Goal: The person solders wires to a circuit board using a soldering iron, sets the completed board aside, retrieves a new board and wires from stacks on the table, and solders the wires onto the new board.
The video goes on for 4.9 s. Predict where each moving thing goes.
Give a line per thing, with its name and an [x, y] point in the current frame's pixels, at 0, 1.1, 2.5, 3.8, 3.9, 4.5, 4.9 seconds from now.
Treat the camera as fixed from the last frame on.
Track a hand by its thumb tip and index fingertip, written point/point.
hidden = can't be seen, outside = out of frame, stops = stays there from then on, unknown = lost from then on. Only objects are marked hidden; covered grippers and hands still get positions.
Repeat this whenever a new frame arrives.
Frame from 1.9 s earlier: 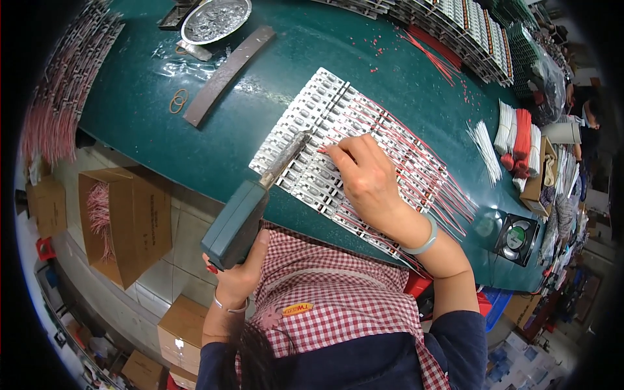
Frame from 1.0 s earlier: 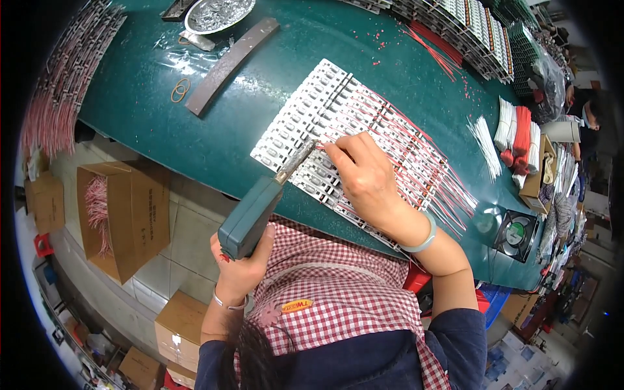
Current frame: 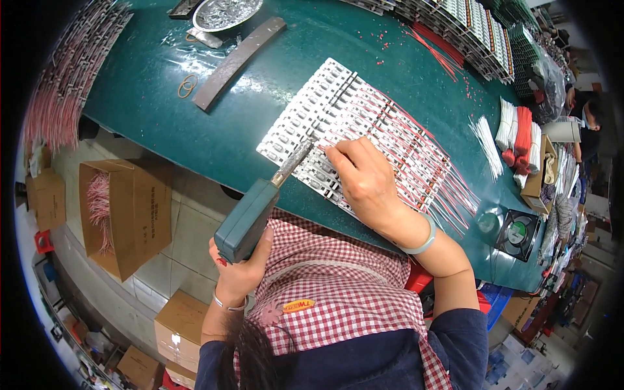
dark green soldering gun: [253, 211] [245, 217] [213, 187] [157, 142] [158, 145] [193, 210] [238, 224]
small bunch of red wires: [435, 52] [435, 52] [435, 52] [459, 56] [450, 61] [341, 161] [317, 167]
left hand: [269, 230]/[263, 221] [259, 237]/[253, 218] [234, 210]/[213, 192] [186, 157]/[177, 144] [188, 163]/[177, 149] [223, 232]/[204, 199] [255, 245]/[246, 224]
right hand: [343, 164]/[331, 148] [341, 162]/[331, 149] [339, 172]/[328, 153] [419, 66]/[415, 61] [411, 75]/[407, 71] [357, 162]/[342, 150] [331, 177]/[320, 164]

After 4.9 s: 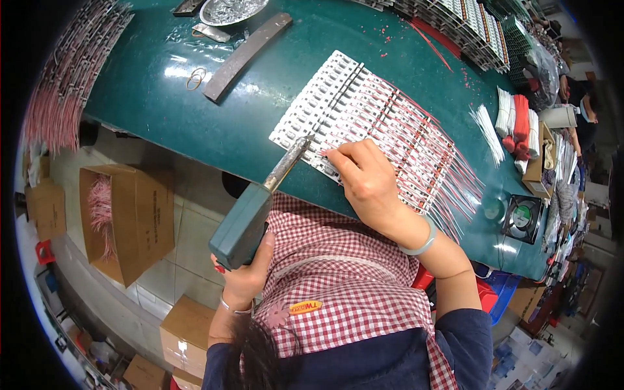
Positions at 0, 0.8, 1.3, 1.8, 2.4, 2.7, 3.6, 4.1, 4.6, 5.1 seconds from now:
dark green soldering gun: [248, 216] [264, 221] [254, 229] [258, 229] [262, 232] [252, 235] [236, 212] [230, 195] [238, 195] [241, 194]
small bunch of red wires: [330, 153] [325, 154] [323, 154] [319, 161] [318, 161] [320, 161] [434, 72] [423, 54] stops
small bunch of white wires: [485, 135] [485, 135] [485, 135] [485, 135] [485, 135] [485, 135] [485, 135] [485, 135] [487, 132] [489, 122]
left hand: [265, 238]/[256, 216] [277, 240]/[271, 231] [269, 247]/[262, 231] [275, 245]/[271, 240] [275, 248]/[269, 241] [265, 252]/[262, 240] [257, 229]/[243, 209] [255, 214]/[244, 197] [269, 219]/[256, 197] [271, 218]/[255, 192]

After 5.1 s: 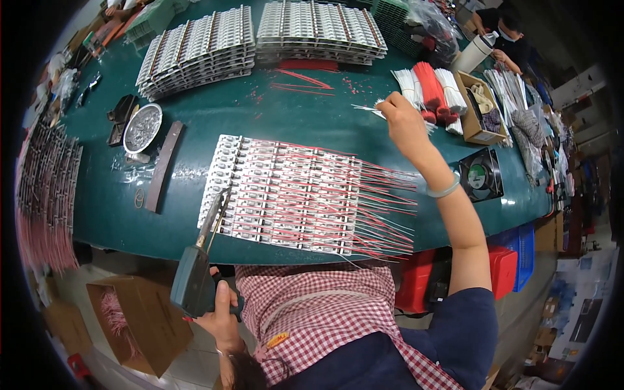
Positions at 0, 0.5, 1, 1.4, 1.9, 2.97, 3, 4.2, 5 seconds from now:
dark green soldering gun: [194, 272] [187, 274] [179, 247] [190, 224] [201, 216] [225, 207] [225, 207] [218, 217] [218, 217]
small bunch of white wires: [385, 113] [351, 90] [344, 94] [325, 84] [290, 121] [293, 132] [293, 132] [290, 138] [291, 139]
left hand: [221, 283]/[205, 268] [212, 283]/[197, 270] [205, 253]/[192, 239] [216, 235]/[200, 220] [224, 230]/[209, 214] [238, 220]/[230, 213] [239, 219]/[230, 213] [234, 231]/[224, 224] [231, 230]/[221, 221]
right hand: [389, 114]/[380, 108] [340, 117]/[335, 117] [328, 116]/[326, 117] [313, 121]/[310, 120] [278, 146]/[263, 138] [277, 158]/[260, 147] [277, 158]/[260, 147] [275, 167]/[261, 152] [274, 167]/[263, 154]

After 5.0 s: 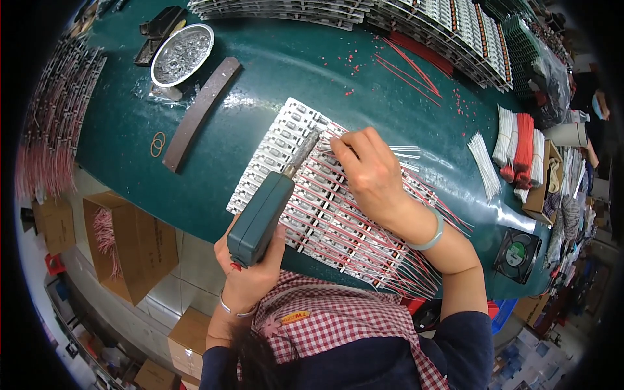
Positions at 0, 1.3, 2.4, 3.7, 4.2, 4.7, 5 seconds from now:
dark green soldering gun: [265, 209] [270, 210] [200, 210] [248, 220] [240, 225] [252, 225] [246, 227]
small bunch of white wires: [386, 152] [384, 151] [386, 152] [380, 159] [377, 168] stops
left hand: [278, 228]/[269, 216] [279, 229]/[270, 217] [230, 231]/[208, 204] [263, 239]/[253, 222] [259, 245]/[250, 234] [266, 243]/[256, 232] [265, 247]/[256, 238]
right hand: [346, 162]/[340, 143] [344, 162]/[339, 144] [347, 162]/[341, 144] [339, 170]/[331, 152] [336, 179]/[329, 159] stops

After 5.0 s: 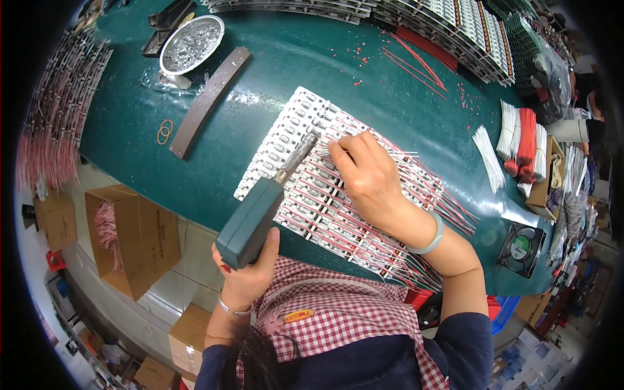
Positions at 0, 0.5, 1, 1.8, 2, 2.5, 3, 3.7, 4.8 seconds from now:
dark green soldering gun: [256, 214] [247, 215] [249, 220] [256, 223] [251, 225] [246, 227] [256, 229] [243, 234] [248, 237]
small bunch of white wires: [383, 154] [384, 154] [381, 162] [377, 164] [377, 164] [376, 172] [372, 171] [373, 172] [368, 179]
left hand: [275, 233]/[266, 224] [264, 236]/[254, 215] [264, 240]/[256, 223] [274, 241]/[263, 232] [269, 242]/[262, 236] [266, 244]/[258, 237] [268, 246]/[260, 237] [262, 250]/[255, 241] [265, 254]/[258, 245]
right hand: [342, 165]/[338, 147] [344, 166]/[338, 147] [343, 174]/[331, 152] [338, 174]/[330, 153] [336, 175]/[332, 156] [337, 183]/[326, 162] [334, 183]/[323, 162] [333, 183]/[326, 164] [328, 192]/[321, 172]

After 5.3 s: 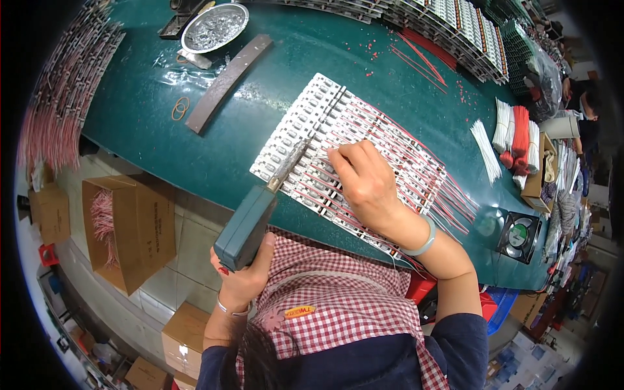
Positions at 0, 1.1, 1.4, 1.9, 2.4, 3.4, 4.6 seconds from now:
dark green soldering gun: [252, 219] [250, 231] [249, 233] [254, 231] [260, 228] [254, 235] [252, 242]
small bunch of white wires: [380, 161] [376, 167] [377, 166] [373, 171] [372, 172] [369, 180] [370, 184]
left hand: [273, 236]/[264, 230] [266, 245]/[260, 234] [271, 247]/[261, 235] [271, 246]/[264, 239] [273, 244]/[267, 236] [272, 251]/[267, 244] [268, 256]/[262, 247]
right hand: [345, 170]/[334, 153] [340, 173]/[330, 158] [339, 176]/[332, 158] [337, 183]/[329, 164] [336, 184]/[328, 164] [335, 189]/[323, 172] [332, 193]/[323, 178]

